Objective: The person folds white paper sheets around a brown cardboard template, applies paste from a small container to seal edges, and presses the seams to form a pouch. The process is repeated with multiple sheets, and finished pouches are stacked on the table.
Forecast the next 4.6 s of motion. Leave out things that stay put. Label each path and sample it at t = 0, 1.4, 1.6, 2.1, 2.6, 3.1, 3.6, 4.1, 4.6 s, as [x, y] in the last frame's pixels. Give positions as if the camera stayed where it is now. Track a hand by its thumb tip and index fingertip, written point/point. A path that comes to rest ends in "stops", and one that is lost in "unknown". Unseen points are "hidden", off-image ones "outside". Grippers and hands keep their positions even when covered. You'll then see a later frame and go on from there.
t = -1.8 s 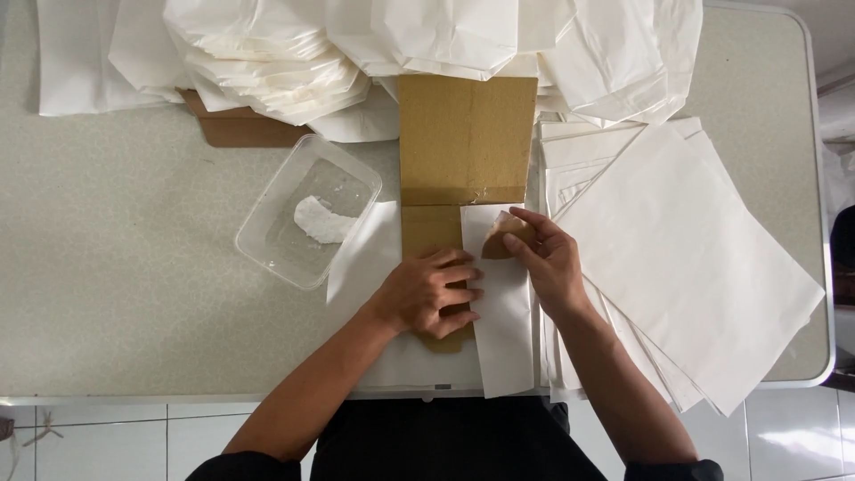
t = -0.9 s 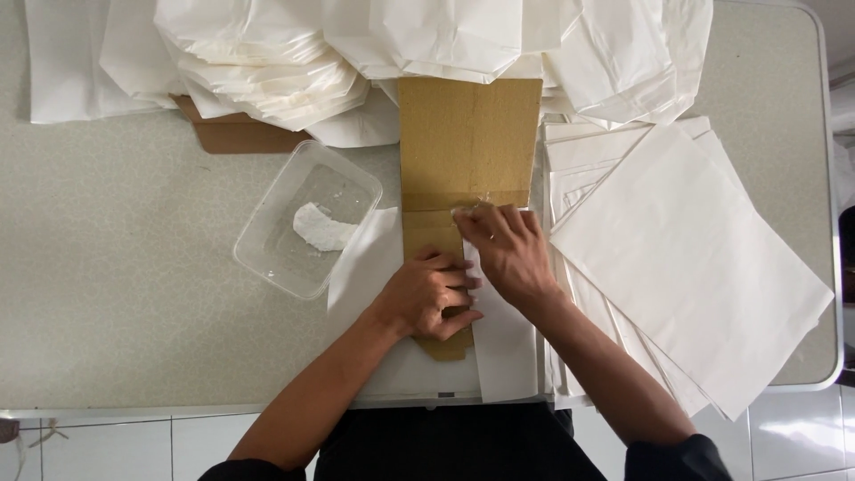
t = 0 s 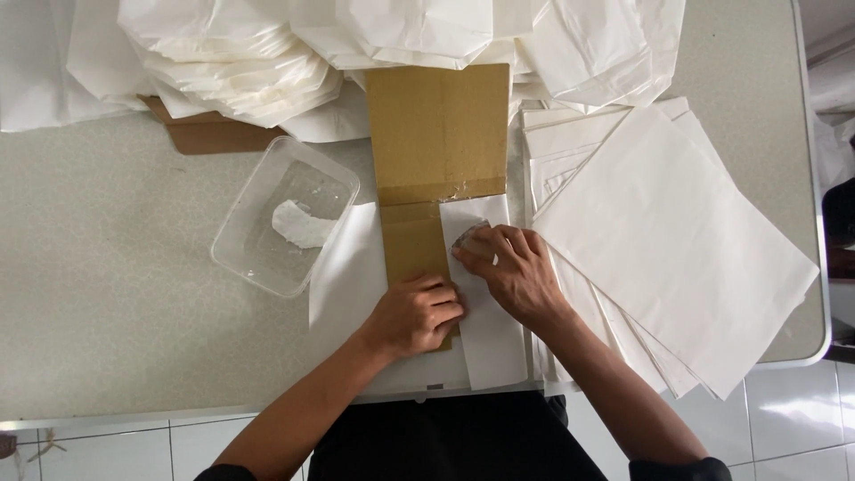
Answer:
small brown cardboard paste spreader: [472, 240] [433, 196] [475, 226] [475, 237] [470, 247] [468, 237] [462, 236] [469, 237] [459, 243]
left hand: [467, 312]/[451, 319] [472, 311]/[455, 305] [469, 318]/[448, 313] [468, 349]/[445, 310] [464, 350]/[447, 306] [467, 347]/[446, 307] stops
right hand: [483, 256]/[461, 256] [441, 198]/[433, 182] [489, 237]/[461, 241] [493, 259]/[470, 263] [475, 268]/[458, 274] [469, 232]/[464, 213] [473, 234]/[449, 232] [464, 238]/[459, 222] [443, 242]/[442, 231]

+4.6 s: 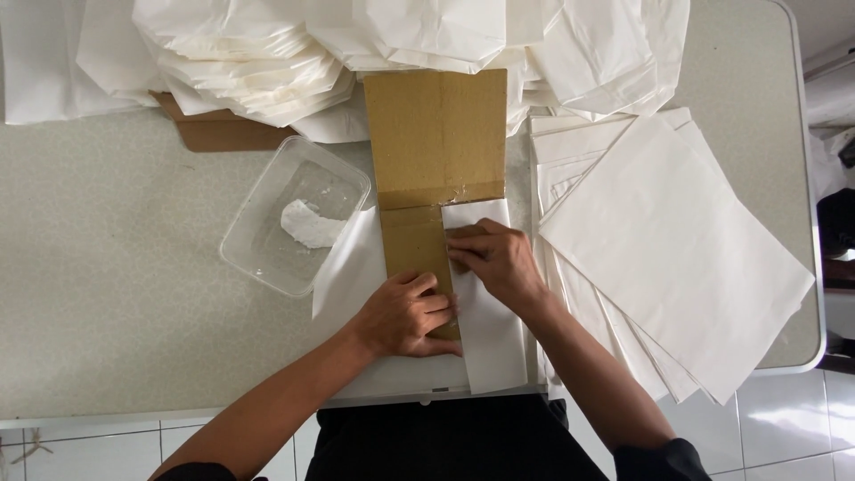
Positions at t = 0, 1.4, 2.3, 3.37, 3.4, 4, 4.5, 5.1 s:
small brown cardboard paste spreader: [461, 251] [456, 247] [477, 306] [485, 364] [486, 368] [484, 323] [491, 377] [282, 209]
brown cardboard template: [441, 199] [447, 206] [456, 207] [459, 200] [458, 200] [454, 195] [455, 197] [458, 204]
left hand: [473, 351]/[447, 316] [472, 324]/[454, 322] [455, 236]/[458, 192] [457, 226]/[458, 178] [456, 226]/[459, 179] [453, 223]/[454, 176] [457, 221]/[451, 177] [461, 237]/[461, 194]
right hand: [445, 250]/[444, 239] [454, 246]/[456, 220] [474, 307]/[459, 305] [480, 362]/[478, 374] [484, 370]/[470, 373] [472, 326]/[466, 307] [485, 379]/[475, 370] [283, 209]/[265, 195]

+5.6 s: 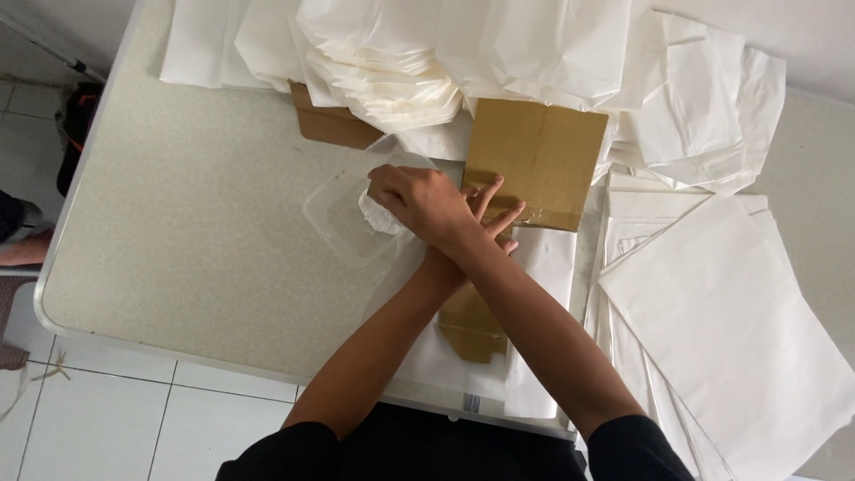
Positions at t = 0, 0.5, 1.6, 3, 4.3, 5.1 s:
small brown cardboard paste spreader: [382, 191] [522, 209] [520, 424] [527, 359] [497, 194] [427, 183]
left hand: [512, 252]/[522, 212] [508, 244]/[502, 228] [518, 240]/[524, 205] [517, 246]/[525, 211] [494, 242]/[489, 248] [507, 250]/[522, 211]
right hand: [382, 188]/[385, 179] [527, 205]/[528, 178] [503, 415]/[499, 416] [514, 362]/[507, 356] [499, 194]/[501, 170] [593, 262]/[607, 221]

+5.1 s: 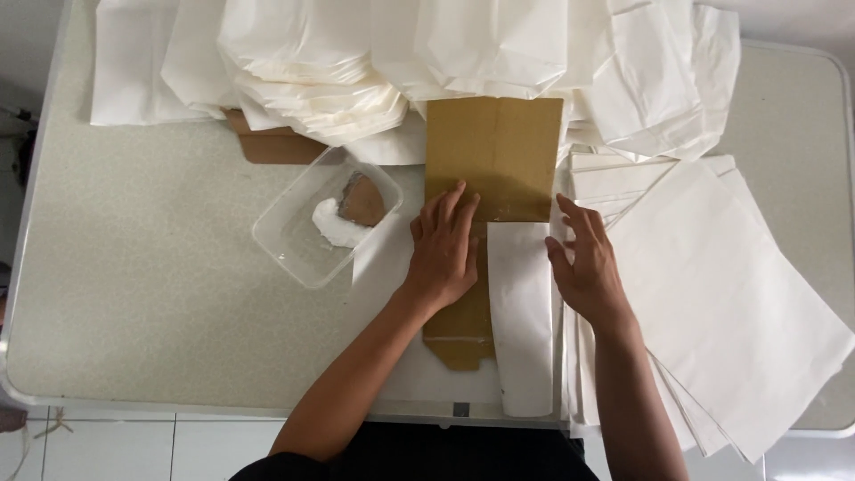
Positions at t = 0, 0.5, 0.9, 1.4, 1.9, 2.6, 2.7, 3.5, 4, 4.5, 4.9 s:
left hand: [468, 240]/[477, 199] [432, 218]/[438, 174] [420, 240]/[415, 224] [455, 248]/[463, 246] [467, 220]/[460, 228] [438, 204]/[445, 227] [437, 204]/[446, 229] [467, 219]/[460, 222] [483, 228]/[476, 223] [476, 221]/[472, 221] [478, 222]/[474, 216]
right hand: [552, 241]/[560, 197] [540, 237]/[573, 184] [540, 239]/[551, 213] [539, 236]/[542, 220] [527, 224]/[542, 215] [523, 235]/[527, 231] [518, 235]/[523, 229] [506, 221]/[518, 227] stops

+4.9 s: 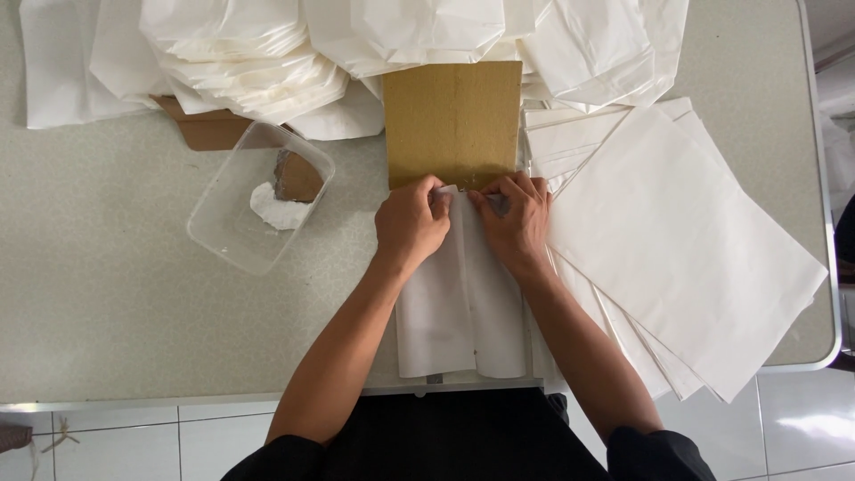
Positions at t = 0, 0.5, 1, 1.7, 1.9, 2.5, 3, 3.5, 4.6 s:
left hand: [445, 200]/[442, 195] [450, 224]/[451, 204] [470, 270]/[463, 219] [449, 350]/[437, 352] [426, 336]/[427, 340] [461, 351]/[455, 358] [462, 344]/[455, 352] [494, 367]/[477, 346] [470, 291]/[469, 228]

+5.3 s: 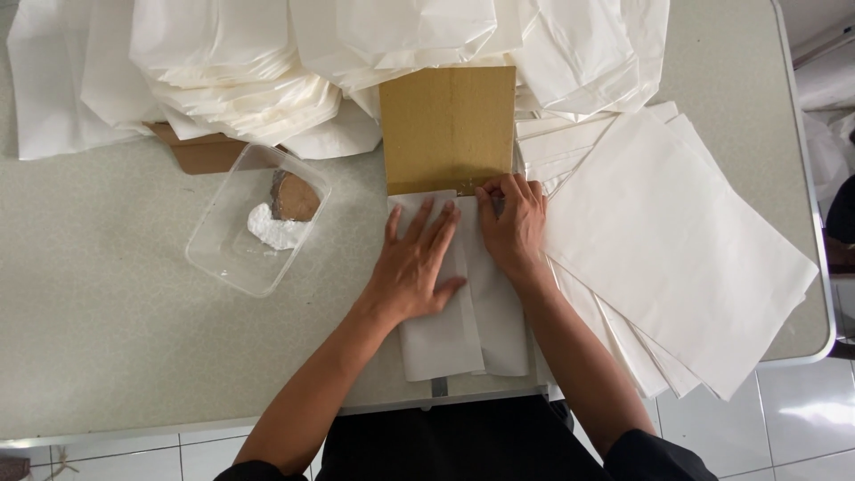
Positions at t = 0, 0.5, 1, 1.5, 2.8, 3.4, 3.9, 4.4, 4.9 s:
white paper sheet: [460, 287] [458, 283] [458, 287] [456, 285] [444, 299] [448, 290] stops
brown cardboard template: [450, 191] [450, 191] [450, 191] [450, 191] [433, 201] [435, 193] stops
left hand: [461, 281]/[459, 211] [497, 386]/[519, 307] [461, 269]/[467, 236] [463, 259]/[448, 209] [420, 217]/[404, 183] [407, 203]/[410, 215] [416, 199]/[419, 203] [427, 205]/[433, 192] [431, 196]/[436, 187]
right hand: [480, 191]/[487, 195] [482, 191]/[489, 194] [476, 192]/[486, 194] [476, 190]/[486, 193] [459, 212]/[465, 210] [450, 199]/[460, 202] stops

